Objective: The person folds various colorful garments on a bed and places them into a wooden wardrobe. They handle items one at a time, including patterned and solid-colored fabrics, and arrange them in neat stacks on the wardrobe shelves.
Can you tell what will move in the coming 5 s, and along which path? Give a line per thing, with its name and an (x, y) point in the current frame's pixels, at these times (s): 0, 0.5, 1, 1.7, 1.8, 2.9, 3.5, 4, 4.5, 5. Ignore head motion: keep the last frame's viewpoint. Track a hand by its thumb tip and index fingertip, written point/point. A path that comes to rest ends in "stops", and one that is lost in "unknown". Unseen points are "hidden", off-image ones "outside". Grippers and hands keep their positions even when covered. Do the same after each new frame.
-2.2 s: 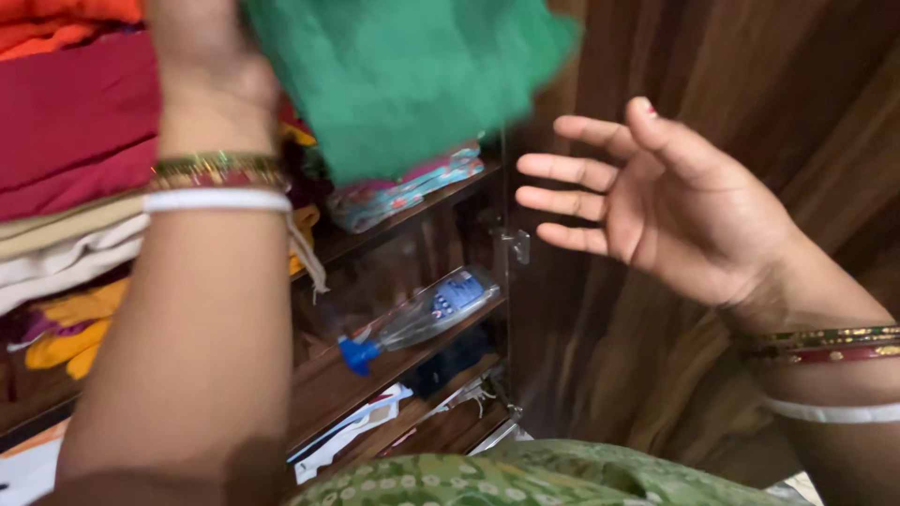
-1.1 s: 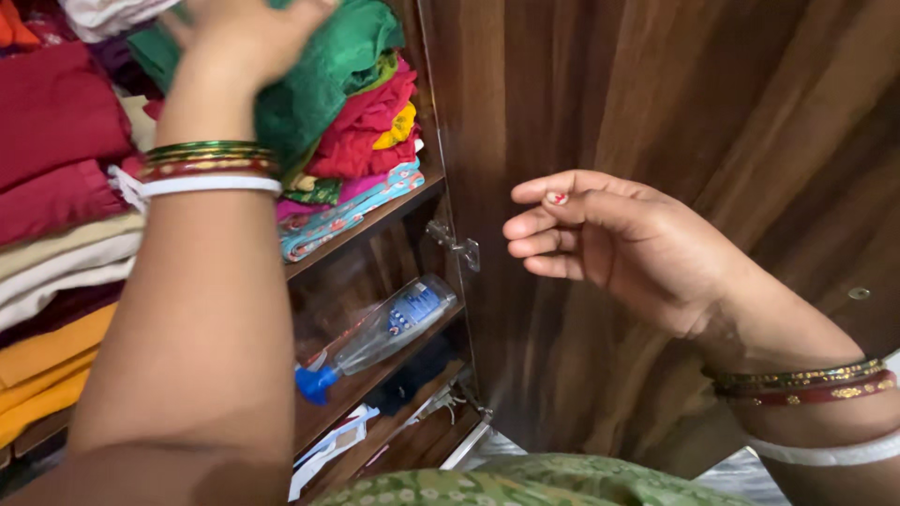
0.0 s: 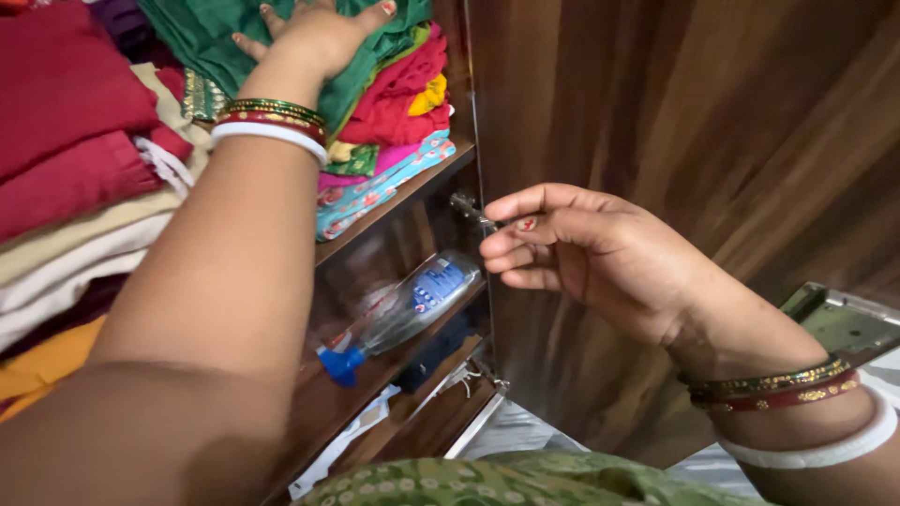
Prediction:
plain green folded garment: (281, 45) (236, 39) (236, 39) hidden hidden hidden hidden hidden hidden hidden
left hand: (393, 6)/outside (419, 6)/(400, 6) (323, 275)/(262, 204) unknown
right hand: (530, 224)/(496, 214) (466, 214)/(433, 206) (426, 255)/(383, 276) outside outside unknown

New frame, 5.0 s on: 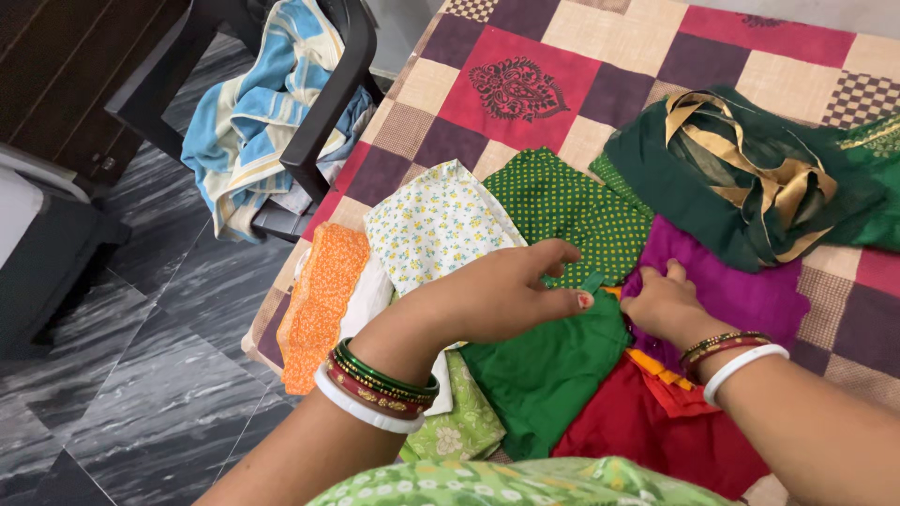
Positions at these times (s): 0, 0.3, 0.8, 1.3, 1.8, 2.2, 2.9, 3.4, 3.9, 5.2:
purple folded blouse: (717, 292) (715, 277) (714, 284) (724, 304) (615, 313) (447, 496) (404, 430) (411, 429) (467, 352) (552, 303)
yellow-orange folded blouse: (655, 368) (655, 368) (655, 368) (655, 368) (655, 368) (655, 368) (655, 368) (655, 368) (655, 368) (673, 300)
left hand: (586, 305)/(574, 257) (578, 298)/(567, 249) (523, 343)/(516, 282) (476, 372)/(484, 329) (453, 350)/(465, 321) (414, 358)/(455, 358) (379, 349)/(410, 331) (392, 355)/(420, 333) (448, 305)/(467, 289) (529, 273)/(551, 257)
right hand: (623, 302)/(643, 268) (627, 298)/(633, 251) (625, 296)/(646, 272) (715, 291)/(737, 291) (616, 282)/(603, 265) (434, 446)/(398, 407) (476, 362)/(458, 349) (662, 310)/(653, 312) (676, 314)/(673, 316) (698, 302)/(706, 296)

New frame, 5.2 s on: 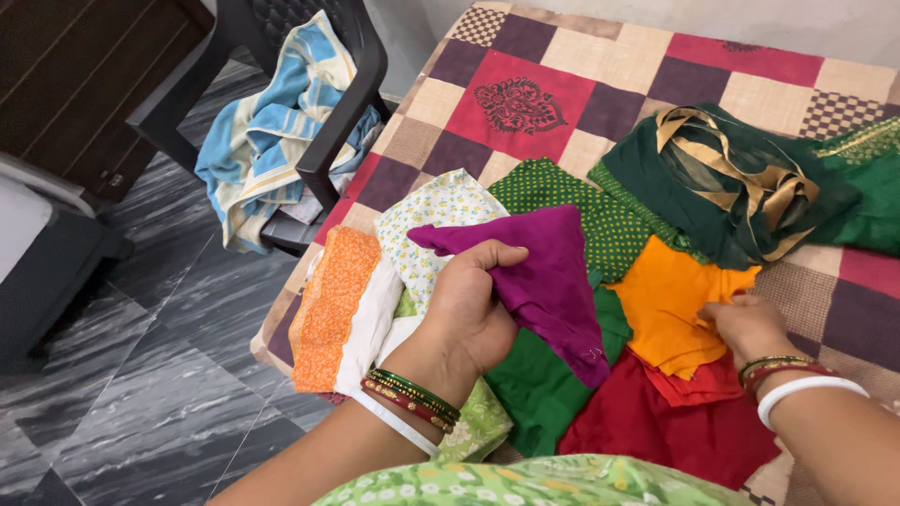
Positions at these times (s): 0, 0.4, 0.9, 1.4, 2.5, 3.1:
purple folded blouse: (537, 274) (527, 285) (504, 399) (451, 478) outside outside
yellow-orange folded blouse: (675, 305) (686, 319) (481, 451) outside outside outside
left hand: (519, 250)/(541, 237) (501, 261)/(524, 249) (469, 269)/(518, 286) (422, 331)/(516, 316) (387, 438)/(532, 418) outside
right hand: (700, 307)/(709, 302) (704, 283)/(704, 269) (546, 291)/(530, 226) (491, 348)/(479, 260) (489, 450)/(486, 394) outside/(521, 496)

